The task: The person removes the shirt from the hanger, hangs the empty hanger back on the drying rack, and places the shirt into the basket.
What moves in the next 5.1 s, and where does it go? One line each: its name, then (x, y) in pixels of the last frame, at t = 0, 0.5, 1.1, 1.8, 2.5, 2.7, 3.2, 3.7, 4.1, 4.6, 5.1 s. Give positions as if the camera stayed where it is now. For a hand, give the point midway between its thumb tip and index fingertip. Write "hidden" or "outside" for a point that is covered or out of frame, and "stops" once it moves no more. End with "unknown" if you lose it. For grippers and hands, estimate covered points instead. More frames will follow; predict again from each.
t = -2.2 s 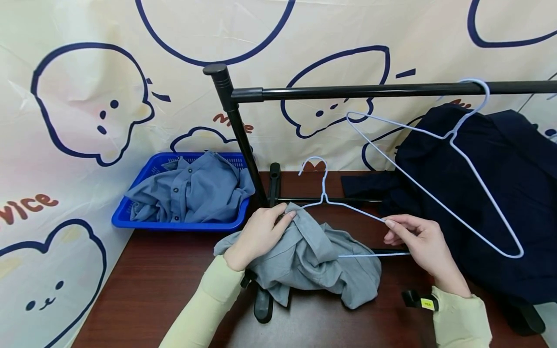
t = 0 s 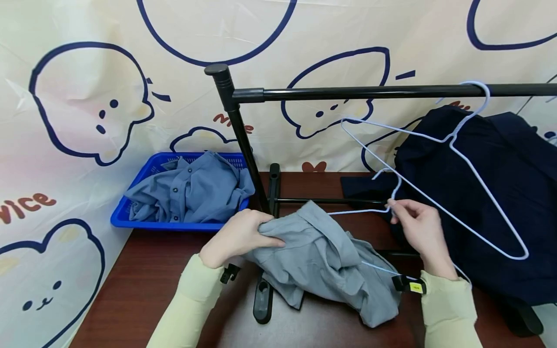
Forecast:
light blue wire hanger: (383, 237) (401, 233) (419, 221) (419, 222) (409, 226) (416, 222) (440, 209) (468, 186) (490, 172) (498, 157) (482, 164)
left hand: (272, 242) (277, 217) (292, 237) (288, 155) (292, 92) (292, 90) stops
right hand: (384, 204) (410, 204) (426, 201) (423, 204) (414, 206) (423, 203) (453, 191) (488, 172) (517, 159) (529, 136) (502, 142)

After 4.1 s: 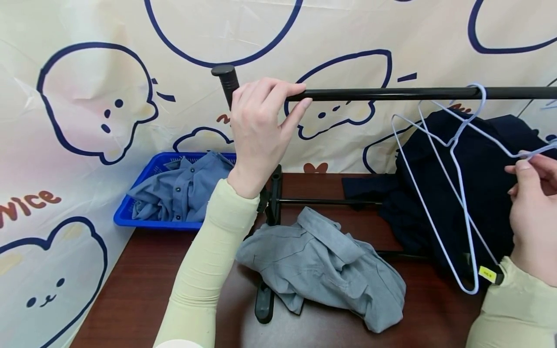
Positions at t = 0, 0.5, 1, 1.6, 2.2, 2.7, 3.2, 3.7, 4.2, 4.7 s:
light blue wire hanger: (492, 172) (500, 158) (484, 164) (482, 165) (493, 166) (491, 172) stops
right hand: (518, 159) (529, 137) (504, 143) (498, 144) (518, 137) (522, 137) (494, 143) (448, 165) (413, 188) (382, 212)

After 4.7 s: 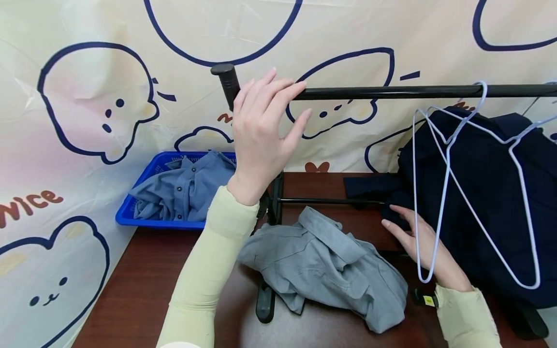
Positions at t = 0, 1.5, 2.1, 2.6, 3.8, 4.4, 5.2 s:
gray shirt: (326, 268) (322, 268) (322, 268) (319, 262) (214, 186) (201, 167) (200, 191)
left hand: (301, 93) (313, 260) (305, 256) (295, 244) (186, 163) (174, 145) (186, 186)
right hand: (384, 212) (336, 265) (330, 258) (333, 250) (231, 192) (213, 172) (212, 196)

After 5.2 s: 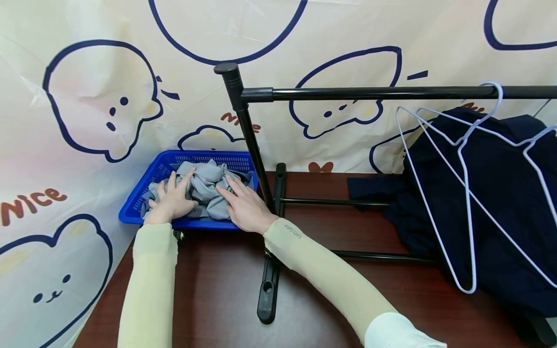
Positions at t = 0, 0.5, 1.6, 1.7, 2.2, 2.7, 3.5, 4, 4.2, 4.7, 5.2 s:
left hand: (189, 185) (193, 187) (187, 151) (188, 144) (191, 124) (196, 108) (289, 108) (316, 103) (322, 105) (325, 93) (323, 90)
right hand: (215, 196) (210, 201) (215, 201) (215, 201) (224, 203) (230, 215) (248, 226) (263, 218) (270, 216) (283, 208) (304, 198)

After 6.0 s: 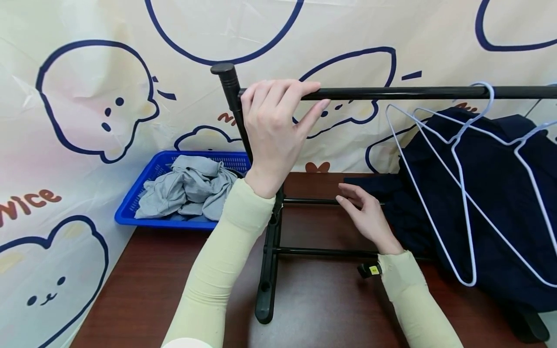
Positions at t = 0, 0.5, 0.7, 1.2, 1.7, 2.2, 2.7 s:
right hand: (333, 191) (352, 190) (361, 191) (385, 193) (411, 193) (436, 193) (463, 197)

